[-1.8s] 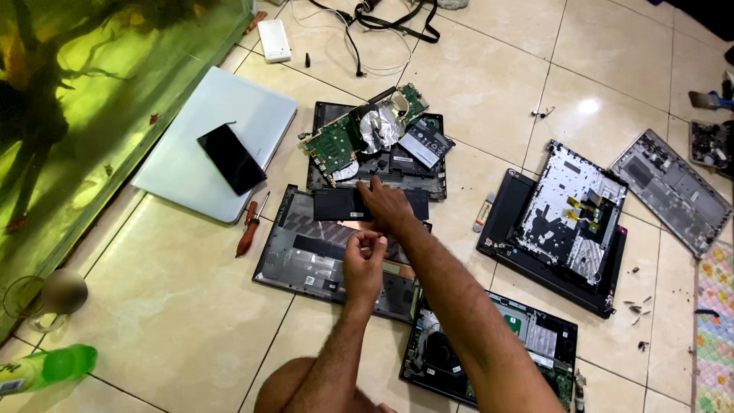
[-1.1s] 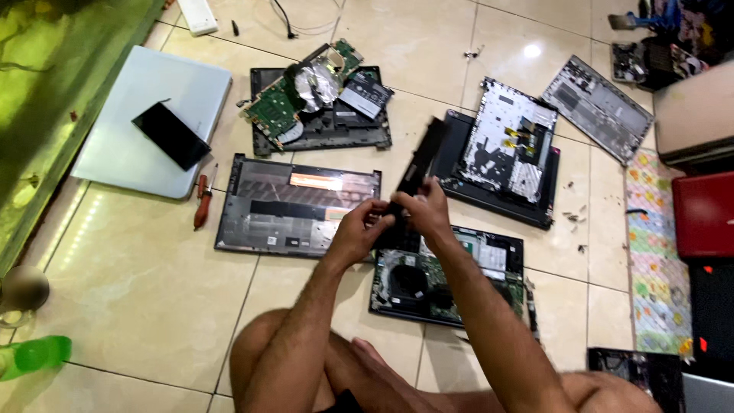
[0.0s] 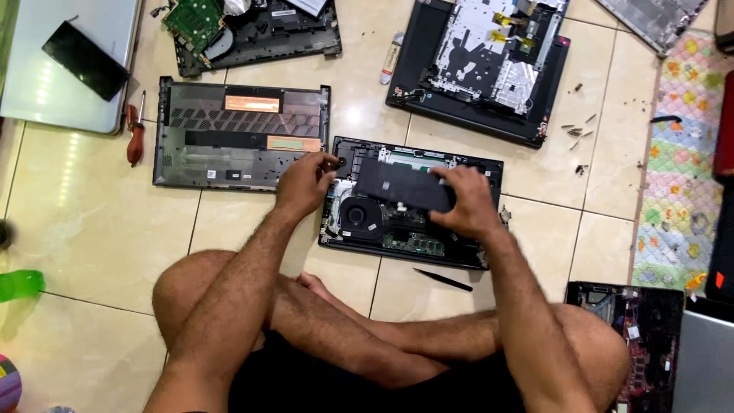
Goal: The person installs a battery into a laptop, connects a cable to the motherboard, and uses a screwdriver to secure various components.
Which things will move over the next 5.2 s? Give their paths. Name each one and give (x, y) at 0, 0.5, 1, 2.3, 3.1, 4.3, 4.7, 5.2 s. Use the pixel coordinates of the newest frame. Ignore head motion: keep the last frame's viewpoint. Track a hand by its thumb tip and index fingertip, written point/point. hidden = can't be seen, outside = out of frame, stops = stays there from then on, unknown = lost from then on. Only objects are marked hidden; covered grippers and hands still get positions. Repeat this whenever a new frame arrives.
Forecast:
flat black laptop battery: (413, 187) (408, 170) (408, 180) stops
left hand: (334, 175)/(337, 163) (339, 186)/(340, 168) (337, 193)/(338, 175) (340, 190)/(343, 175) (346, 192)/(346, 176) (347, 188)/(350, 172) (348, 188)/(350, 175) (332, 228)/(322, 231)
right hand: (432, 221)/(430, 172) (430, 194)/(424, 153) (429, 204)/(427, 166) (426, 203)/(426, 165) (425, 212)/(425, 170) (425, 206)/(425, 167) stops

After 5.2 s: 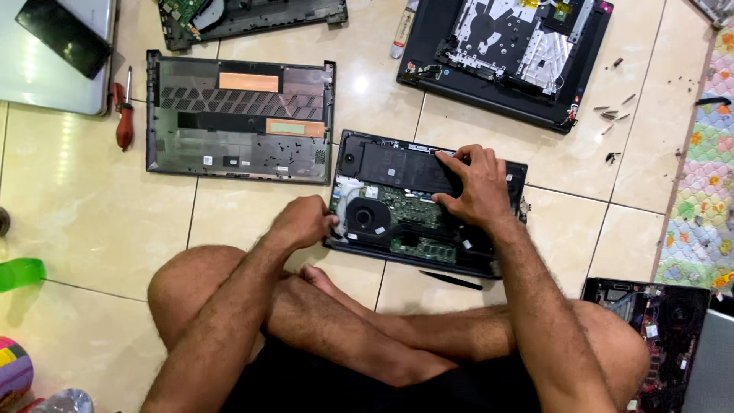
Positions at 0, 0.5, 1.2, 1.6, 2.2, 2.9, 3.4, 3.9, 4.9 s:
flat black laptop battery: (421, 171) (426, 177) (424, 179) (423, 180) (436, 178) (436, 177) (436, 178) (435, 180) (430, 178)
left hand: (338, 220)/(327, 222) (357, 188)/(354, 181) (358, 193)/(355, 181) (361, 195)/(361, 179) (370, 197)/(377, 165) (367, 199)/(376, 162) (369, 199)/(376, 165) (369, 201)/(377, 162) (362, 198)/(373, 162)
right hand: (437, 196)/(440, 154) (446, 203)/(441, 159) (444, 203)/(441, 161) (455, 200)/(455, 158) (506, 182)/(515, 154) (508, 204)/(510, 163) (509, 200)/(508, 164) (501, 195)/(506, 161) (485, 194)/(489, 159)

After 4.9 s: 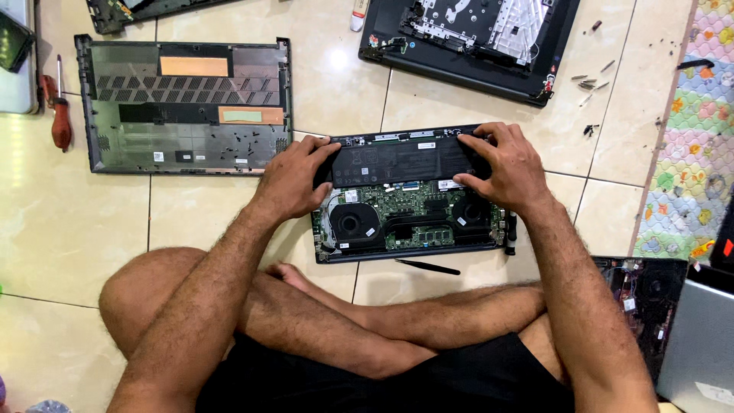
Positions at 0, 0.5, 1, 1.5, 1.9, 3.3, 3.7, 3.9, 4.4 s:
left hand: (328, 188)/(337, 148) (344, 183)/(367, 159) (392, 192)/(400, 173) (438, 197)/(451, 165) (450, 195)/(458, 168) (381, 193)/(375, 190) stops
right hand: (459, 177)/(462, 139) (448, 173)/(462, 138) (465, 170)/(475, 130) (480, 168)/(501, 144) (488, 162)/(502, 143) (392, 195)/(395, 192) stops

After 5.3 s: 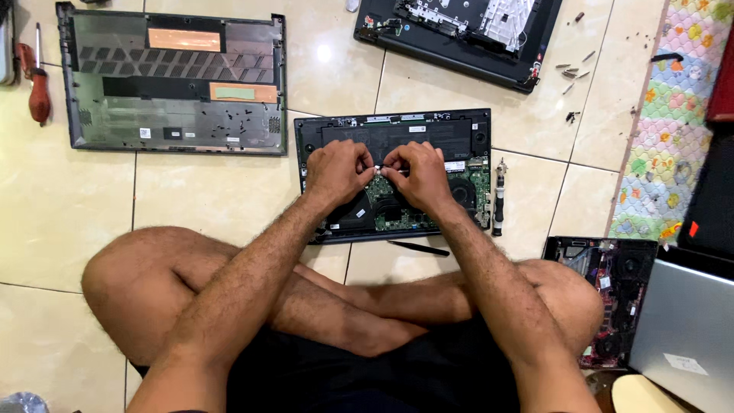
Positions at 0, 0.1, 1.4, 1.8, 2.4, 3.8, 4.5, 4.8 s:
open laptop with two fans and green motherboard: (395, 176) (395, 176) (395, 176) (395, 176) (395, 176) (381, 184) (392, 182) (392, 182)
black and silver precision screwdriver: (499, 198) (499, 198) (499, 198) (499, 198) (499, 198) (503, 201) (503, 165) (498, 168)
left hand: (374, 171)/(369, 168) (373, 172)/(368, 169) (372, 172)/(369, 170) (374, 170)/(368, 168) (370, 167)/(367, 165) (445, 198)/(449, 160) (451, 185)/(460, 151) (362, 134)/(360, 116)
right hand: (385, 173)/(388, 164) (382, 172)/(386, 164) (383, 174)/(385, 171) (382, 177)/(384, 174) (380, 173)/(380, 175) (487, 185)/(496, 163) (486, 168)/(490, 160) (482, 173)/(492, 149)

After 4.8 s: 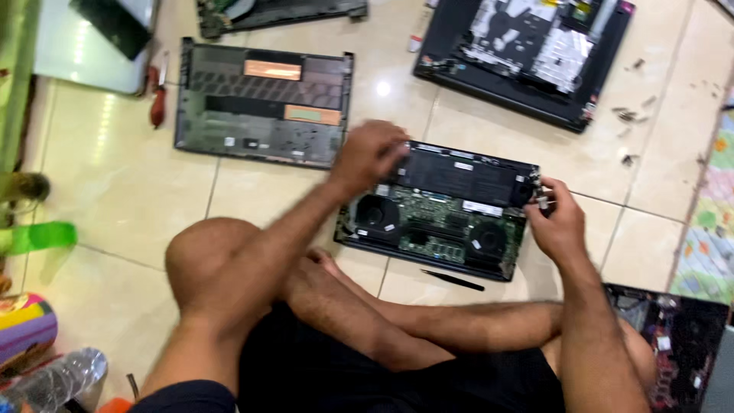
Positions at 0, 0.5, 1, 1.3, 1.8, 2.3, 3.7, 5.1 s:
black and silver precision screwdriver: (544, 201) (517, 180) (502, 185) (485, 196) (444, 198) (445, 198) (459, 195) (384, 184)
left hand: (410, 154)/(410, 139) (276, 145)/(278, 144) (283, 150)/(274, 148) (309, 143)/(307, 148) (405, 188)/(402, 181) (404, 188)/(406, 184) (287, 137)/(284, 141) (352, 169)/(356, 173)
right hand: (527, 204)/(539, 182) (530, 187)/(526, 172) (515, 190)/(511, 177) (487, 204)/(505, 182) (457, 203)/(460, 191) (460, 200)/(462, 191) (471, 199)/(474, 188) (408, 184)/(413, 173)

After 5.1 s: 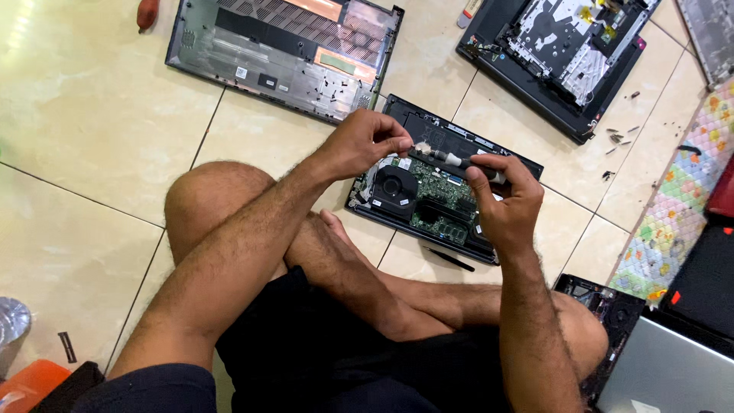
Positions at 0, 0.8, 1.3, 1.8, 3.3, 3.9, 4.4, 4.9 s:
black and silver precision screwdriver: (461, 163) (424, 147) (407, 144) (407, 142) (435, 161) (424, 166) (409, 156) (405, 158)
left hand: (412, 140)/(412, 145) (382, 135)/(391, 141) (386, 141)/(387, 146) (384, 144)/(387, 147) (391, 156)/(386, 156) (394, 148)/(385, 157) (391, 156)/(386, 159) (392, 154)/(387, 158)
right hand: (470, 167)/(476, 157) (421, 142)/(428, 140) (403, 140)/(407, 139) (404, 136)/(409, 132) (437, 156)/(436, 154) (422, 162)/(425, 162) (404, 154)/(410, 154) (409, 151)/(410, 144)

